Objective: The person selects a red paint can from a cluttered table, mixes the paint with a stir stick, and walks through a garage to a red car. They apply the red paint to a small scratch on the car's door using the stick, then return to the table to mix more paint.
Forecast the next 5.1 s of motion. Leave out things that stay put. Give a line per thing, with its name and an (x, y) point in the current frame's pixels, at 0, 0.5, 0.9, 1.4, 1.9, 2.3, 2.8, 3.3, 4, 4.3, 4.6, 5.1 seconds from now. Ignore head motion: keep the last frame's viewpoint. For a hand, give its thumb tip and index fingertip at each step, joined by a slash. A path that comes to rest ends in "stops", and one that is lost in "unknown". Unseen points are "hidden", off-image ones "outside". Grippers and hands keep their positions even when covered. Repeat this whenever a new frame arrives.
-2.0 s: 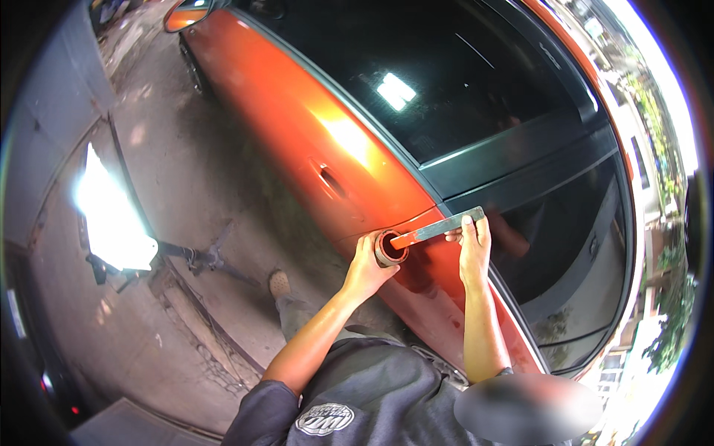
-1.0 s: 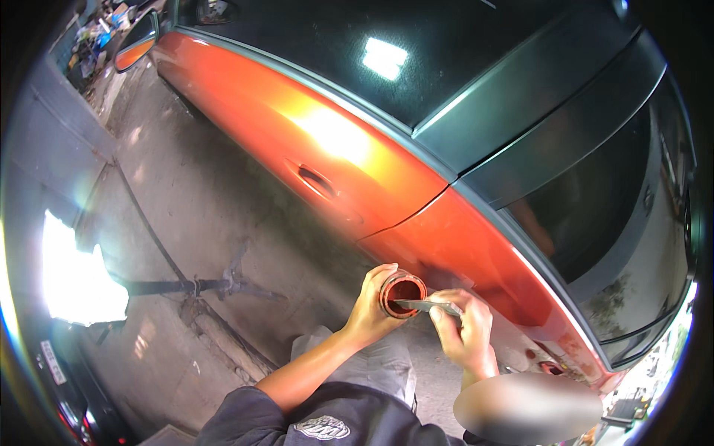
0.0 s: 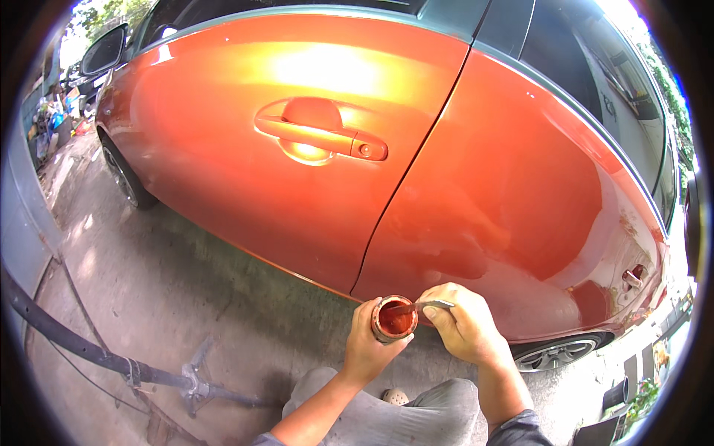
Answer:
small open can of red-orange paint: (395, 319) (398, 273) (403, 221) (402, 206) (405, 208) (404, 207) (404, 209) (369, 303) outside hidden hidden hidden
flat metal stir stick: (419, 306) (431, 235) (445, 162) (449, 134) (455, 137) (455, 134) (451, 145) (395, 259) hidden hidden hidden hidden
left hand: (407, 335)/(386, 302) (415, 290)/(383, 252) (424, 245)/(388, 207) (423, 228)/(387, 195) (428, 229)/(393, 200) (427, 228)/(391, 200) (427, 233)/(393, 195) (401, 315)/(357, 276) (455, 429)/(263, 411) unknown
right hand: (424, 312)/(426, 304) (451, 214)/(444, 206) (471, 130)/(465, 132) (484, 96)/(475, 97) (490, 102)/(484, 104) (491, 102)/(482, 102) (486, 109)/(477, 110) (404, 265)/(395, 249) unknown

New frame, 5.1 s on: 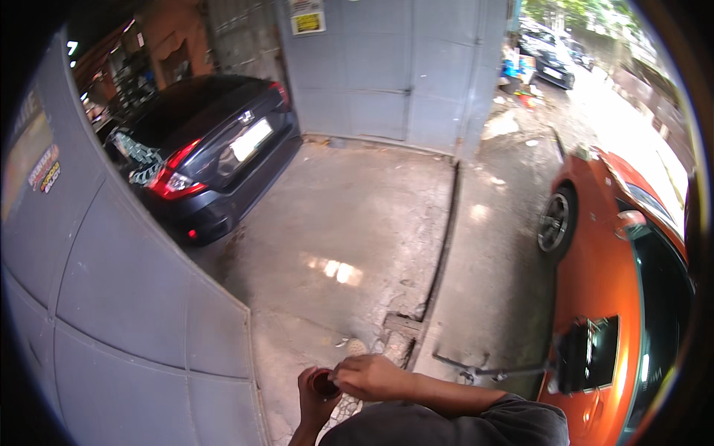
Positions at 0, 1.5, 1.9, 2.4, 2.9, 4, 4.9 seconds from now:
small open can of red-orange paint: (325, 385) (162, 204) (142, 221) (101, 235) (92, 220) (84, 204) (75, 202)
flat metal stir stick: (332, 379) (153, 178) (125, 206) (100, 233) (90, 219) (84, 201) hidden
left hand: (343, 394)/(314, 370) (171, 198)/(154, 206) (150, 212)/(136, 225) (108, 230)/(98, 235) (97, 217)/(90, 220) (87, 202)/(84, 204) (77, 202)/(73, 203)
right hand: (340, 385)/(339, 380) (155, 177)/(152, 176) (125, 205)/(123, 207) (116, 214)/(114, 218) (104, 201)/(104, 203) (131, 217)/(133, 218) (70, 187)/(69, 188)

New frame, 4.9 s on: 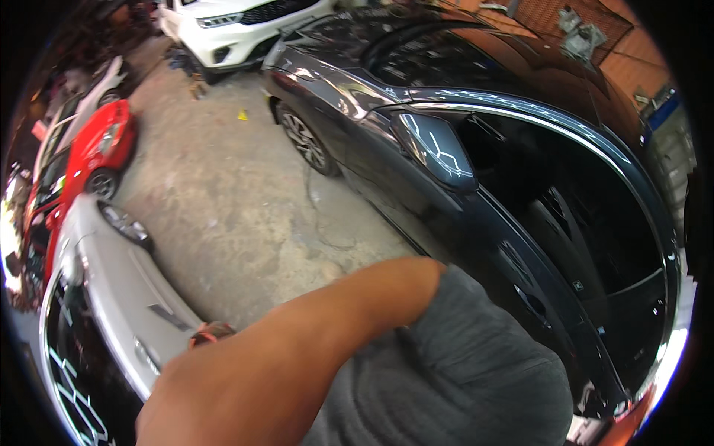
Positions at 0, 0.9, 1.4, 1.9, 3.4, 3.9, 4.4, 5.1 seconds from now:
small open can of red-orange paint: (212, 334) (110, 156) (113, 114) (111, 101) (130, 55) (134, 48) (132, 45) (129, 42)
flat metal stir stick: hidden (111, 146) (113, 108) (111, 97) (132, 52) (136, 46) (133, 43) (128, 41)
left hand: (241, 346)/(197, 336) (117, 154)/(107, 155) (119, 110)/(111, 113) (116, 97)/(110, 100) (132, 54)/(130, 54) (137, 46)/(134, 48) (133, 44)/(131, 45) (132, 41)/(130, 41)

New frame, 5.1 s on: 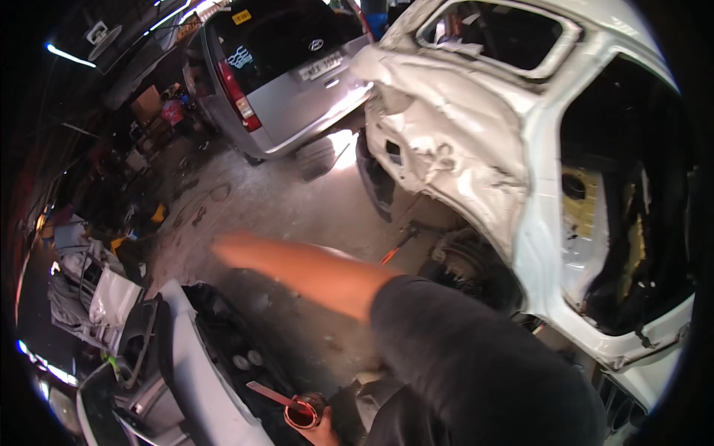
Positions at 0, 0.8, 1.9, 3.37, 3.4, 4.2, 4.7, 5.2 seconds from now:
small open can of red-orange paint: (303, 411) (209, 204) (182, 151) (165, 140) (165, 140) (160, 139) (161, 133) (163, 127)
flat metal stir stick: (276, 397) (207, 197) (183, 147) (165, 139) (165, 139) (160, 138) (160, 133) (164, 126)
left hand: (339, 404)/(299, 395) (219, 201)/(206, 201) (187, 148)/(181, 150) (168, 139)/(163, 141) (167, 139)/(163, 142) (162, 138)/(159, 139) (163, 132)/(160, 134) (164, 127)/(162, 127)
right hand: (244, 245)/(238, 239) (365, 238)/(369, 240) (264, 165)/(267, 166) (214, 146)/(216, 146) (212, 146)/(215, 146) (200, 141)/(201, 141) (191, 137)/(192, 137) (182, 132)/(184, 132)

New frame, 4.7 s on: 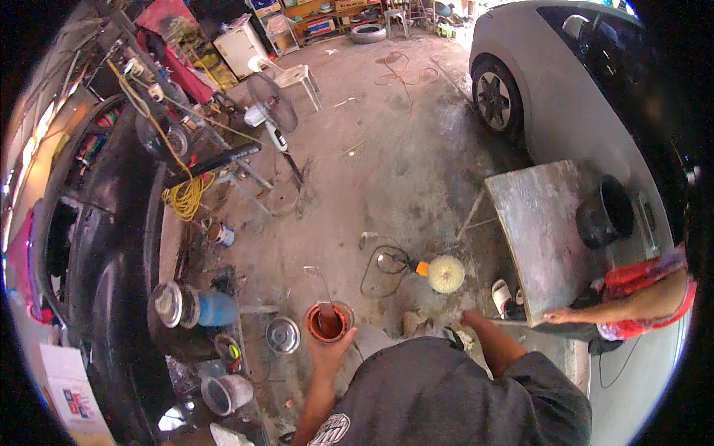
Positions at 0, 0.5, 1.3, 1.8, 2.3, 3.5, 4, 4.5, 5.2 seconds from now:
small open can of red-orange paint: (328, 322) (306, 129) (363, 26) (391, 6) outside outside outside stops
flat metal stir stick: (319, 295) (318, 135) (364, 32) (394, 14) (424, 2) outside stops
left hand: (354, 332)/(316, 309) (321, 161)/(304, 141) (369, 43)/(361, 35) (395, 20)/(390, 14) (423, 6)/(420, 2) outside outside stops
right hand: (458, 324)/(461, 322) (397, 199)/(400, 201) (428, 123)/(430, 127) (437, 91)/(439, 96) (444, 77)/(447, 81) (479, 39)/(481, 43) (491, 15)/(494, 16) outside/(480, 1) outside

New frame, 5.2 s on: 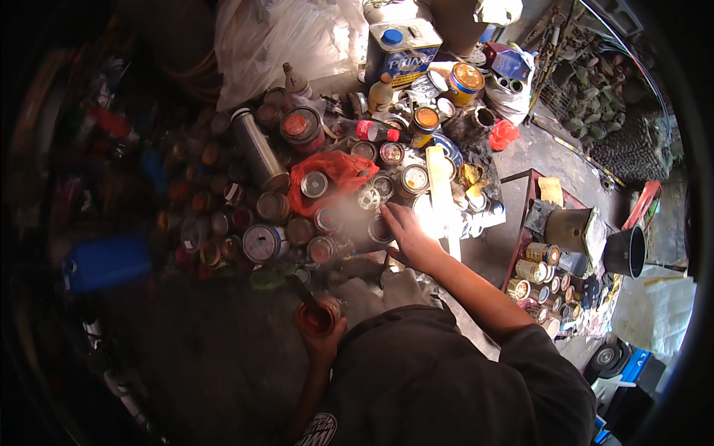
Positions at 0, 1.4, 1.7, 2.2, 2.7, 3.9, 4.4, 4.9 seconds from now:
small open can of red-orange paint: (317, 318) (305, 328) (349, 285) (369, 238) stops
flat metal stir stick: (305, 295) (262, 301) (336, 260) (366, 219) hidden (371, 210) (373, 214) (398, 219)
yellow and blue can of dark red paint: (382, 230) (280, 204) (413, 178) (477, 242) (433, 242) (325, 275) (332, 270) (334, 259)
left hand: (343, 321)/(304, 302) (321, 326)/(274, 311) (365, 291)/(329, 268) (381, 247)/(357, 225) (384, 262)/(347, 241) (338, 284)/(306, 261) (343, 283)/(314, 259) (339, 275)/(315, 252)
right hand: (392, 251)/(386, 207) (297, 260)/(325, 137) (414, 221)/(470, 140) (471, 271)/(528, 220) (435, 276)/(469, 217) (371, 206)/(379, 198) (375, 219)/(378, 213) (410, 219)/(412, 215)

